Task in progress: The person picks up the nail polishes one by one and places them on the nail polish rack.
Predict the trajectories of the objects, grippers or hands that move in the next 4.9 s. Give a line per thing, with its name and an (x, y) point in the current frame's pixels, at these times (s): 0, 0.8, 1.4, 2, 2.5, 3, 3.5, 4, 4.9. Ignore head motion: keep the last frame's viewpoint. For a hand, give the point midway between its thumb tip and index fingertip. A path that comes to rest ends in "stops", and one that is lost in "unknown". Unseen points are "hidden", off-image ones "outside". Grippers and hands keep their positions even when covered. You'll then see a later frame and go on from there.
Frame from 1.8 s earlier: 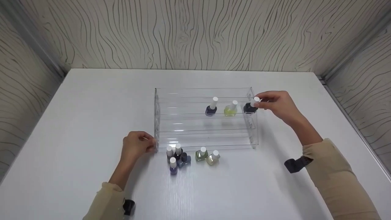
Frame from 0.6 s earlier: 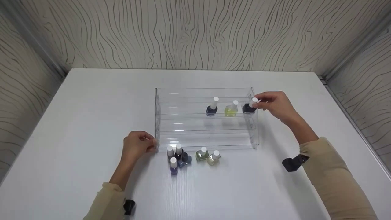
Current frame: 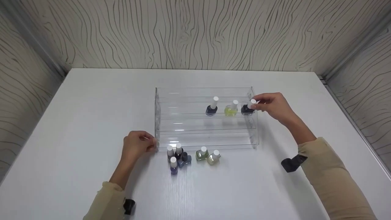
right hand: (255, 109) (255, 110) (258, 110) (260, 114) (256, 119) (249, 128) (241, 137) (233, 144) (223, 157)

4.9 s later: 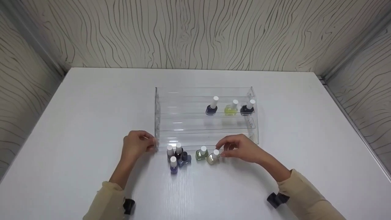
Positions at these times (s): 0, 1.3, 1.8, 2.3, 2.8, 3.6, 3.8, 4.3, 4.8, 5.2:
pale cream nail polish bottle: (213, 158) (214, 157) (214, 158) (214, 158) (215, 158) (217, 158) (217, 158) (219, 152) (222, 143) (222, 137)
right hand: (223, 157) (219, 160) (219, 161) (220, 161) (221, 161) (223, 161) (224, 160) (226, 154) (229, 145) (229, 140)

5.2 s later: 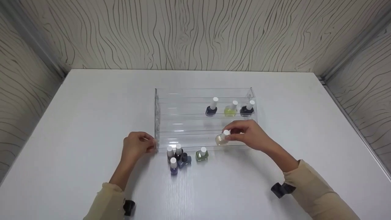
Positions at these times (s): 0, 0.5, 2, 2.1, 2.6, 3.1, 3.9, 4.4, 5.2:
pale cream nail polish bottle: (222, 138) (223, 134) (217, 123) (217, 123) (216, 124) (214, 125) stops
right hand: (229, 141) (229, 136) (223, 124) (223, 124) (222, 126) (220, 128) (218, 128) (218, 127) (225, 125)

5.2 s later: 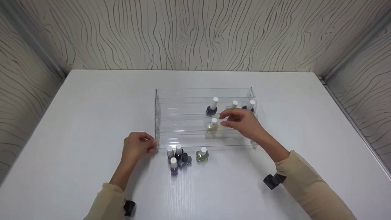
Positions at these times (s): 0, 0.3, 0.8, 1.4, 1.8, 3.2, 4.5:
right hand: (225, 125) (228, 127) (226, 135) (221, 145) (215, 151) (208, 157) (207, 158)

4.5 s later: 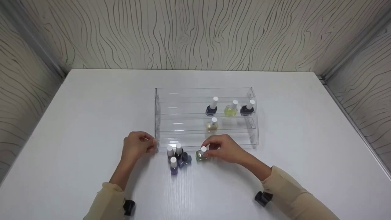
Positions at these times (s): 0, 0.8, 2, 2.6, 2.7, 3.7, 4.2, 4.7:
olive green nail polish bottle: (202, 155) (202, 155) (215, 142) (227, 133) (229, 131) (236, 121) stops
right hand: (207, 157) (208, 157) (222, 144) (234, 135) (236, 132) (243, 123) (243, 124) (241, 126)

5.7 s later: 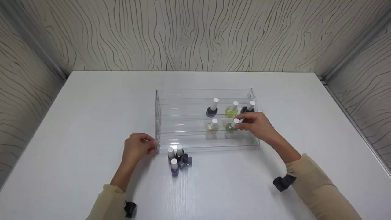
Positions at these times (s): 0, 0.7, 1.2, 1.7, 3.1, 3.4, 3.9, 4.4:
right hand: (239, 128) (240, 128) (243, 128) (246, 124) (237, 129) (233, 130) (226, 136) (218, 143)

